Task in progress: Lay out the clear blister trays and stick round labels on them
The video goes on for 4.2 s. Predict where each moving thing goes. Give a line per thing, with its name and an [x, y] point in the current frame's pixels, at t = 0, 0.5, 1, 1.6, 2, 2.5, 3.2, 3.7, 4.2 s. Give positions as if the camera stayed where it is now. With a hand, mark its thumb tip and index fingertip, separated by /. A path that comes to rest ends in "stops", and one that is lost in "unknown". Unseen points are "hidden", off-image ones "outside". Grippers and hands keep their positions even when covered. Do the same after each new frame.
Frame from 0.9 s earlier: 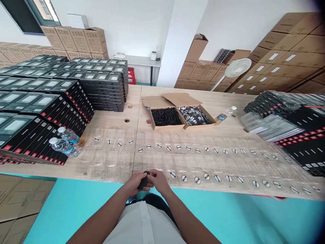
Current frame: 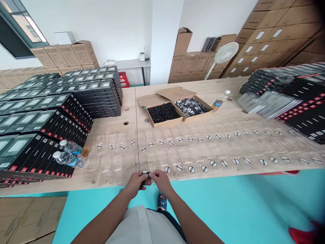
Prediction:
stack of round black labels: [146, 176] [135, 171] [135, 176] [124, 182] [117, 180] [104, 180] [92, 180] [89, 178] [87, 177]
round black-and-white label: hidden [150, 171] [147, 173] [143, 176] stops
round black-and-white label: hidden hidden hidden [132, 173] hidden hidden [121, 173] stops
left hand: [149, 173]/[149, 176] [137, 168]/[136, 169] [138, 169]/[138, 172] [129, 174]/[131, 177] [121, 176]/[122, 176] [106, 179]/[109, 176] [94, 182]/[99, 175] [93, 175]/[93, 177] [88, 173]/[88, 179]
right hand: [150, 173]/[151, 178] [150, 169]/[149, 174] [140, 169]/[138, 174] [134, 170]/[133, 175] [121, 175]/[122, 176] [117, 174]/[115, 174] [94, 177]/[97, 178] [104, 169]/[105, 171] [89, 171]/[91, 180]

